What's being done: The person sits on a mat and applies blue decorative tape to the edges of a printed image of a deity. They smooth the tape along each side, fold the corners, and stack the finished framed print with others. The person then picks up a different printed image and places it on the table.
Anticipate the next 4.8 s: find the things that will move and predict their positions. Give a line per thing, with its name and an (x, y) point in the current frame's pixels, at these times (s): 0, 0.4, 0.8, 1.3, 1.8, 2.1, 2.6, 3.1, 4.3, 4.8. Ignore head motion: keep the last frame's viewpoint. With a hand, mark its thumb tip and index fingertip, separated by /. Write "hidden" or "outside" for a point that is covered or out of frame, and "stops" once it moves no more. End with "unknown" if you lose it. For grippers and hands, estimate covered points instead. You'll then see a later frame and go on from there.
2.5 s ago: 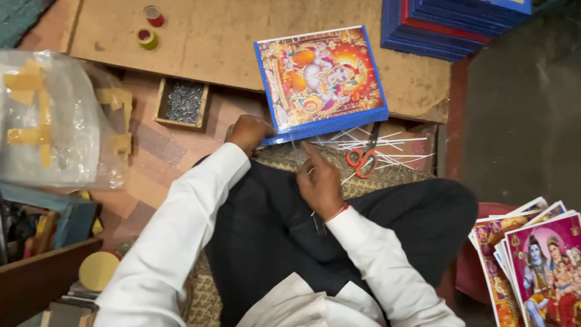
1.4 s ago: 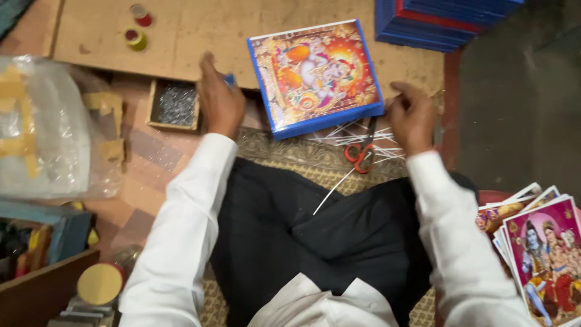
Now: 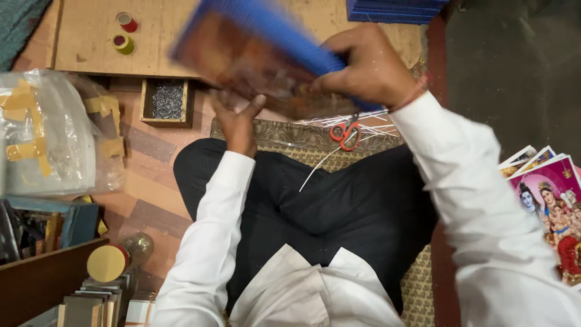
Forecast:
Ganesha print with blue taped border: (268, 62) (265, 101) (295, 89) (310, 92) stops
left hand: (262, 101)/(228, 91) (277, 115)/(269, 112) (292, 111)/(273, 89) (303, 79)/(294, 79) (304, 84)/(289, 81) (306, 89)/(290, 82) (307, 81)/(294, 74) (257, 71)/(250, 87) (303, 95)/(306, 85) (265, 88)/(249, 73)
right hand: (320, 82)/(317, 68) (298, 86)/(290, 79) (318, 79)/(310, 70) (336, 93)/(338, 79) (366, 82)/(365, 87) (369, 85)/(369, 90) (313, 113)/(311, 89) (312, 111)/(310, 87) (317, 97)/(315, 84) (360, 91)/(368, 77)

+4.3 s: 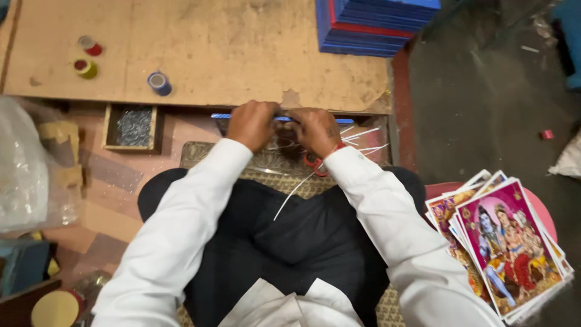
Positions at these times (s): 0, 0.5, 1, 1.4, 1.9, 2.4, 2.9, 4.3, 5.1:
Ganesha print with blue taped border: (283, 126) (283, 122) (285, 109) (265, 101) (254, 83) (251, 80) (248, 79) (249, 90) (249, 90)
blue decorative tape roll: (160, 84) (160, 84) (160, 84) (160, 83) (159, 82) (236, 107) (270, 141) (185, 152) (186, 152)
left hand: (276, 123)/(279, 113) (237, 115)/(221, 101) (222, 78)/(213, 69) (179, 51)/(174, 49) (169, 89)/(157, 76) (235, 121)/(228, 110) (267, 152)/(264, 143) (200, 143)/(193, 140) (200, 142)/(195, 141)
right hand: (290, 124)/(288, 112) (331, 119)/(339, 106) (349, 98)/(363, 78) (327, 123)/(320, 121) (309, 115)/(305, 114) (313, 112)/(310, 114) (281, 138)/(279, 132) (316, 124)/(316, 128) (317, 123)/(318, 128)

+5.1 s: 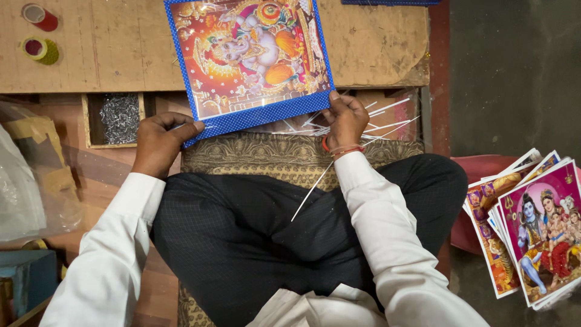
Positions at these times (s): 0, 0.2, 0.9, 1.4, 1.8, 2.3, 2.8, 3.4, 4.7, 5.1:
Ganesha print with blue taped border: (252, 56) (252, 55) (257, 52) (256, 52) (257, 52) (257, 52) (257, 52) (257, 51) (276, 45) (277, 45)
blue decorative tape roll: (184, 140) (185, 140) (189, 135) (189, 134) (189, 134) (189, 133) (185, 133) (189, 132) (220, 121) (221, 122)
left hand: (199, 127)/(194, 125) (200, 127)/(195, 125) (202, 121)/(197, 123) (202, 119)/(197, 122) (201, 118)/(196, 121) (202, 118)/(197, 120) (200, 120)/(196, 118) (198, 117)/(197, 116) (230, 104)/(232, 103) (235, 106)/(234, 105)
right hand: (335, 93)/(336, 98) (336, 93)/(336, 98) (339, 90)/(339, 98) (339, 90)/(339, 98) (338, 90)/(339, 98) (337, 91)/(337, 97) (338, 90)/(342, 84) (227, 148)/(220, 113) (278, 136)/(275, 101) (256, 148)/(246, 119)

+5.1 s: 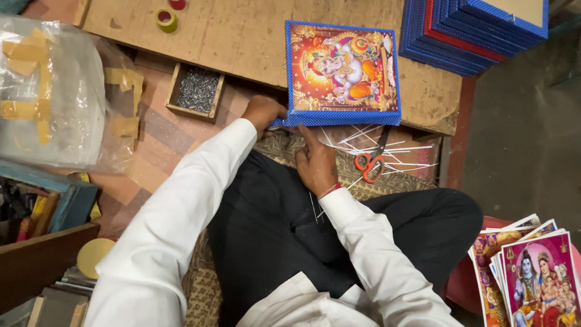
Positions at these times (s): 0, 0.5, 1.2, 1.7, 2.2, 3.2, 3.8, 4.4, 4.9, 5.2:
Ganesha print with blue taped border: (343, 73) (343, 73) (343, 73) (343, 73) (343, 73) (338, 72) (324, 98) (326, 110) stops
blue decorative tape roll: (274, 123) (268, 102) (259, 71) (272, 28) (252, 20) (213, 32) stops
left hand: (289, 113)/(288, 113) (272, 99)/(258, 89) (282, 89)/(268, 85) (285, 38)/(257, 12) (257, 35)/(247, 13) (290, 102)/(289, 95) (277, 94)/(261, 75) (279, 87)/(277, 88) (275, 83)/(273, 86) (276, 83)/(272, 89)
right hand: (300, 151)/(300, 124) (321, 135)/(325, 111) (418, 105)/(429, 103) (420, 107)/(435, 102) (414, 110)/(424, 103) (341, 105)/(345, 98) (363, 91)/(350, 78) (355, 112)/(357, 97) (386, 109)/(385, 115) (391, 108)/(393, 116)

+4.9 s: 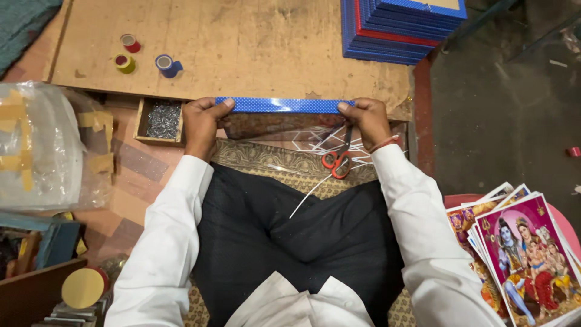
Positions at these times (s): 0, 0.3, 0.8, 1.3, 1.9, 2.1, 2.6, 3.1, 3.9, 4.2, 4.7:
left hand: (230, 101)/(230, 104) (232, 100)/(229, 107) (237, 96)/(234, 105) (240, 95)/(233, 110) (238, 98)/(233, 105) (236, 97)/(231, 104) (233, 100)/(232, 103) (232, 102)/(233, 100) (230, 112)/(222, 105) (235, 102)/(218, 97) (225, 92)/(223, 85)
right hand: (341, 107)/(342, 112) (345, 105)/(350, 112) (333, 96)/(342, 81) (286, 101)/(300, 106) (285, 100)/(281, 86) (257, 130)/(244, 109) (316, 119)/(307, 106) (309, 120)/(307, 111) (332, 118)/(337, 109) (333, 106)/(346, 102) (355, 92)/(346, 93)

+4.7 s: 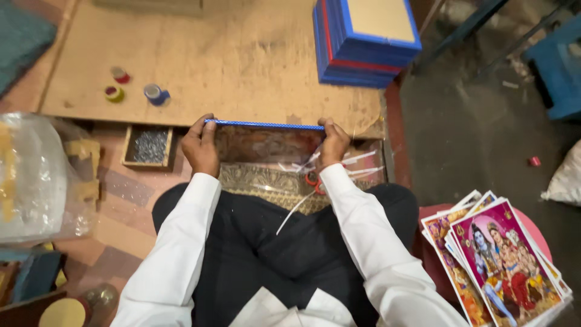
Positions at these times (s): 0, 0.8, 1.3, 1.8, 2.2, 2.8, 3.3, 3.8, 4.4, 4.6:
Ganesha print with blue taped border: (268, 142) (298, 199) (303, 218) (287, 207) (290, 212) (298, 188) (278, 189) (282, 197) (284, 196) (281, 200)
left hand: (210, 118)/(208, 112) (221, 132)/(231, 140) (255, 167)/(250, 166) (216, 148)/(213, 146) (204, 145)/(216, 152) (195, 167)/(222, 165) (169, 176)/(212, 169) (173, 167)/(197, 175) (181, 163)/(204, 165) (181, 163)/(204, 167)
right hand: (331, 114)/(323, 115) (371, 132)/(356, 136) (295, 179)/(293, 158) (361, 181)/(356, 173) (375, 153)/(361, 157) (230, 253)/(250, 185) (350, 157)/(343, 151) (355, 187)/(346, 162) (349, 187)/(358, 171) (348, 192)/(350, 174)

